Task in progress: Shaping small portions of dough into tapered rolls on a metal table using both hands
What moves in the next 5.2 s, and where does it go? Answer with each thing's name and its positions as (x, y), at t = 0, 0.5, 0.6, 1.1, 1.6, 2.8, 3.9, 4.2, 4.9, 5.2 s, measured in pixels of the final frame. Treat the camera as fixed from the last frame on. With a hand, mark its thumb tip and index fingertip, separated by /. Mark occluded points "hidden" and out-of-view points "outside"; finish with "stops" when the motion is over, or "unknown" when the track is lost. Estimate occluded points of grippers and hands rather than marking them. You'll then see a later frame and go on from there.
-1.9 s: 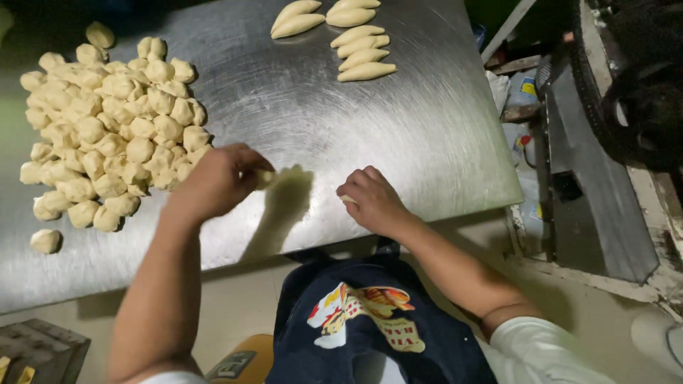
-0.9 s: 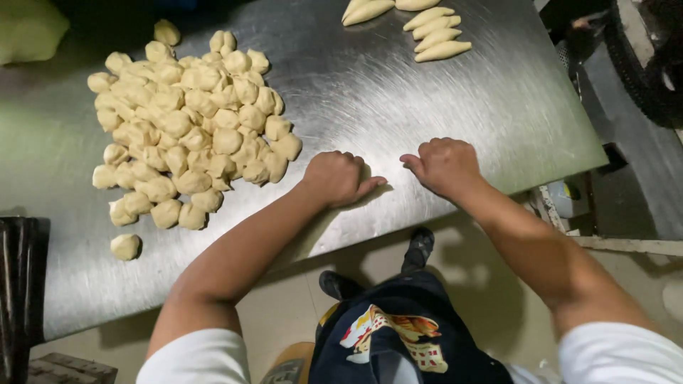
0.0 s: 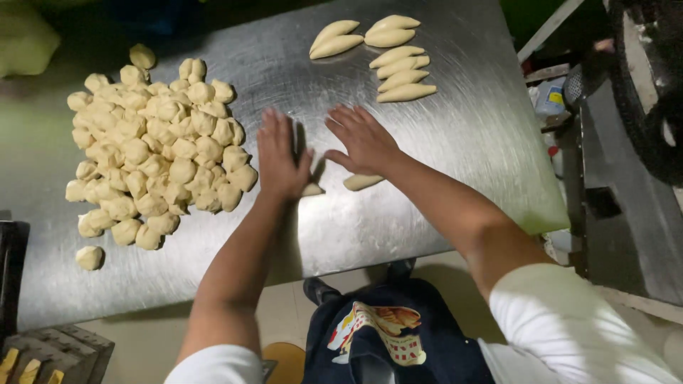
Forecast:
pale dough portion: (368, 179) (388, 237) (396, 246) (388, 235) (368, 183) (332, 57) stops
pale dough portion: (301, 190) (310, 240) (311, 246) (312, 239) (317, 180) (336, 71) stops
pale dough portion: hidden hidden hidden hidden hidden (249, 153) (382, 208) (393, 194) (389, 206) (389, 240)
pale dough portion: hidden hidden hidden hidden hidden (205, 171) (292, 212) (272, 212) (299, 210) (286, 260)
left hand: (313, 149)/(282, 113) (319, 251)/(320, 230) (314, 255)/(311, 232) (327, 256)/(322, 228) (319, 123)/(291, 97) (194, 178)/(182, 158) (305, 233)/(300, 208) (305, 203)/(284, 216) (329, 219)/(311, 203) (318, 283)/(303, 240)
right hand: (323, 156)/(324, 120) (370, 254)/(361, 226) (387, 256)/(377, 240) (369, 254)/(372, 223) (337, 158)/(344, 113) (229, 145)/(219, 132) (377, 213)/(375, 212) (363, 179)/(356, 168) (353, 184)/(374, 155) (356, 256)/(364, 223)

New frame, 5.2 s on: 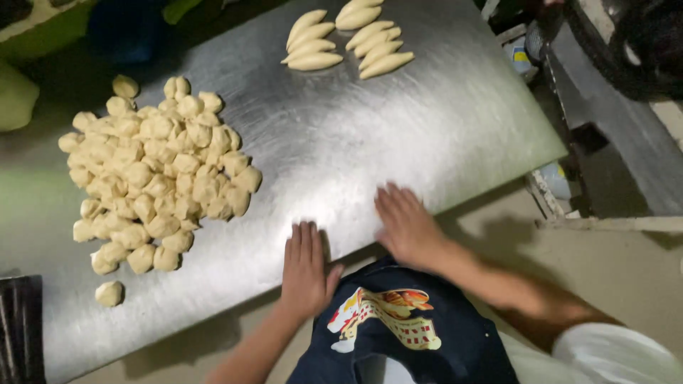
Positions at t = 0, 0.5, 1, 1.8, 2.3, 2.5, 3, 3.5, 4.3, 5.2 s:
pale dough portion: (400, 213) (358, 162) (395, 210) (379, 167) (405, 190) (360, 161) (332, 69) stops
pale dough portion: (306, 254) (297, 202) (325, 233) (310, 192) (324, 226) (324, 198) (327, 142) (330, 84) stops
pale dough portion: hidden hidden hidden hidden hidden hidden (224, 159) (223, 164) (399, 175) (343, 237)
pale dough portion: hidden hidden hidden hidden hidden hidden (209, 204) (208, 180) hidden (332, 239)
left hand: (343, 268)/(319, 229) (296, 159)/(263, 133) (333, 253)/(323, 229) (334, 158)/(297, 133) (336, 222)/(327, 205) (330, 184)/(322, 186) (250, 214)/(230, 201) (217, 195)/(225, 181) (352, 212)/(319, 157) (352, 238)/(348, 241)
right hand: (374, 232)/(374, 199) (318, 131)/(318, 103) (389, 221)/(379, 205) (351, 157)/(343, 119) (401, 196)/(391, 184) (358, 178)/(348, 151) (287, 124)/(274, 104) (249, 186)/(243, 185) (393, 179)/(385, 172) (333, 239)/(339, 214)

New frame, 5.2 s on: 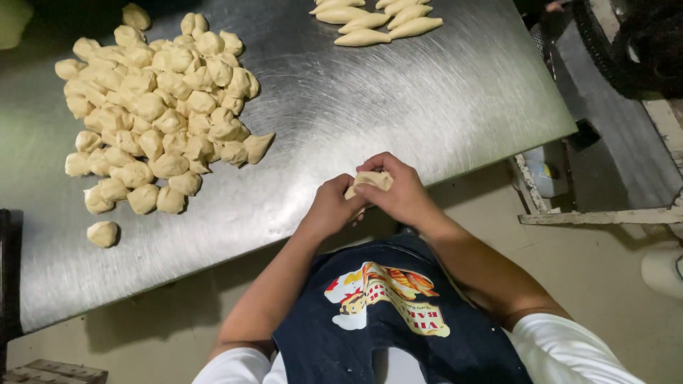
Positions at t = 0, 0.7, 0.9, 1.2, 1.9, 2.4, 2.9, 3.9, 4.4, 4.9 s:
pale dough portion: (374, 179) (412, 116) (434, 108) (411, 124) (429, 177) (388, 113) (422, 155) (399, 111) (399, 116) outside
pale dough portion: (350, 192) (321, 113) (313, 132) (319, 129) (317, 199) (314, 128) (336, 187) (330, 115) (333, 154) outside
left hand: (371, 193)/(364, 198) (344, 144)/(318, 111) (336, 133)/(311, 148) (360, 106)/(334, 72) (349, 208)/(333, 175) (309, 67)/(271, 39) (353, 198)/(354, 178) (322, 57)/(285, 39) (359, 149)/(339, 139) (267, 144)/(249, 129)
right hand: (354, 189)/(361, 165) (407, 151)/(407, 126) (395, 103)/(402, 86) (378, 109)/(380, 95) (404, 184)/(404, 158) (360, 82)/(363, 29) (419, 164)/(411, 146) (375, 74)/(377, 25) (399, 127)/(395, 109) (289, 0)/outside

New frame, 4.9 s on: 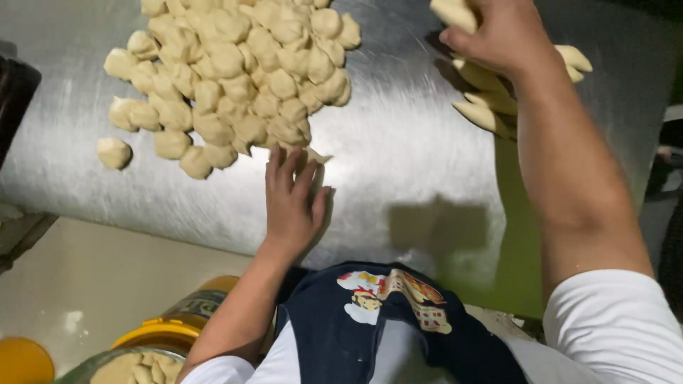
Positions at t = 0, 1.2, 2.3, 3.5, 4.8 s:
pale dough portion: (464, 5) (447, 3) stops
pale dough portion: (452, 14) (444, 26) stops
pale dough portion: hidden (502, 266) (457, 275) (478, 278) (495, 258)
pale dough portion: hidden (350, 184) (343, 229) (382, 227) (378, 228)
left hand: (325, 185)/(317, 162) (380, 210)/(366, 187) (376, 281)/(384, 229) (393, 260)/(396, 226) (401, 246)/(400, 226)
right hand: (441, 35)/(459, 5) (479, 262)/(475, 237) (434, 281)/(459, 262) (480, 275)/(510, 273) (485, 262)/(493, 246)

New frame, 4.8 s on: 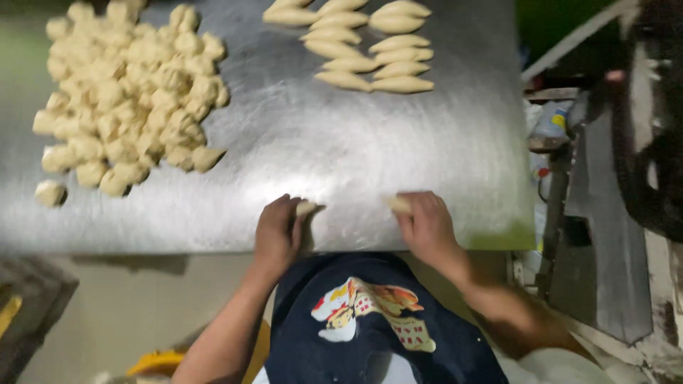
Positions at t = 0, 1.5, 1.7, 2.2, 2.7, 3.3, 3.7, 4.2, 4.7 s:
pale dough portion: (406, 205) (282, 34) stops
pale dough portion: (301, 208) (283, 48) stops
pale dough portion: hidden (329, 162) (439, 168) (398, 189) (388, 246) (387, 167) (392, 210) (408, 211) (399, 170)
pale dough portion: hidden (313, 181) (308, 197) (288, 178) (277, 211) (301, 146) (301, 200) (301, 206) (308, 157)
left hand: (304, 212)/(301, 195) (318, 189)/(311, 160) (307, 202)/(316, 182) (324, 149)/(319, 110) (290, 248)/(285, 198) (308, 80)/(277, 46) (310, 212)/(308, 183) (295, 218)/(296, 199) (319, 106)/(289, 72)
right hand: (391, 209)/(395, 192) (326, 160)/(332, 147) (428, 172)/(439, 162) (367, 163)/(374, 134) (351, 239)/(376, 217) (377, 105)/(399, 68) (371, 215)/(374, 187) (408, 209)/(418, 206) (387, 126)/(412, 85)

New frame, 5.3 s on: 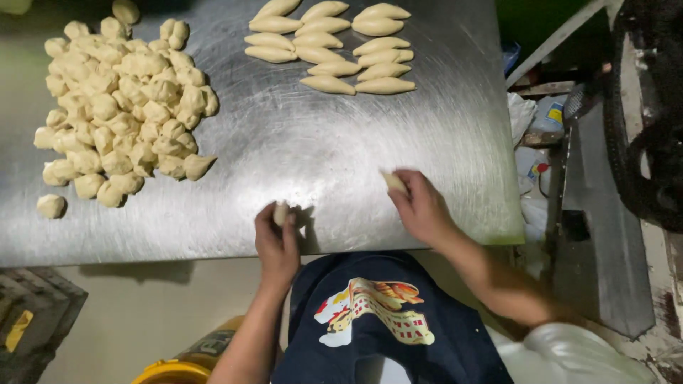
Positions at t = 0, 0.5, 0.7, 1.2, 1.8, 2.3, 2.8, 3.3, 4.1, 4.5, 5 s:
pale dough portion: (395, 183) (260, 79) (282, 72) stops
pale dough portion: (282, 213) (263, 92) (279, 84) stops
pale dough portion: hidden (197, 106) (197, 106) (197, 105) (283, 174) (348, 214) (433, 200) (422, 216) (418, 200) (399, 185) (382, 219)
pale dough portion: hidden hidden hidden hidden (279, 184) (329, 223) (269, 168) (270, 192) (259, 174) (265, 169) (255, 231)
left hand: (291, 219)/(278, 204) (217, 207)/(204, 178) (194, 196)/(187, 174) (196, 174)/(190, 153) (285, 204)/(278, 161) (334, 237)/(332, 216) (311, 163)/(289, 148) (315, 198)/(297, 176) (297, 157)/(275, 156) (302, 162)/(287, 155) (271, 241)/(272, 213)
right hand: (389, 193)/(391, 174) (256, 109)/(242, 64) (228, 99)/(219, 73) (207, 119)/(194, 104) (287, 191)/(292, 163) (341, 213)/(352, 194) (390, 182)/(410, 167) (383, 185)/(406, 190) (392, 172)/(406, 182) (373, 161)/(390, 172) (367, 223)/(377, 198)

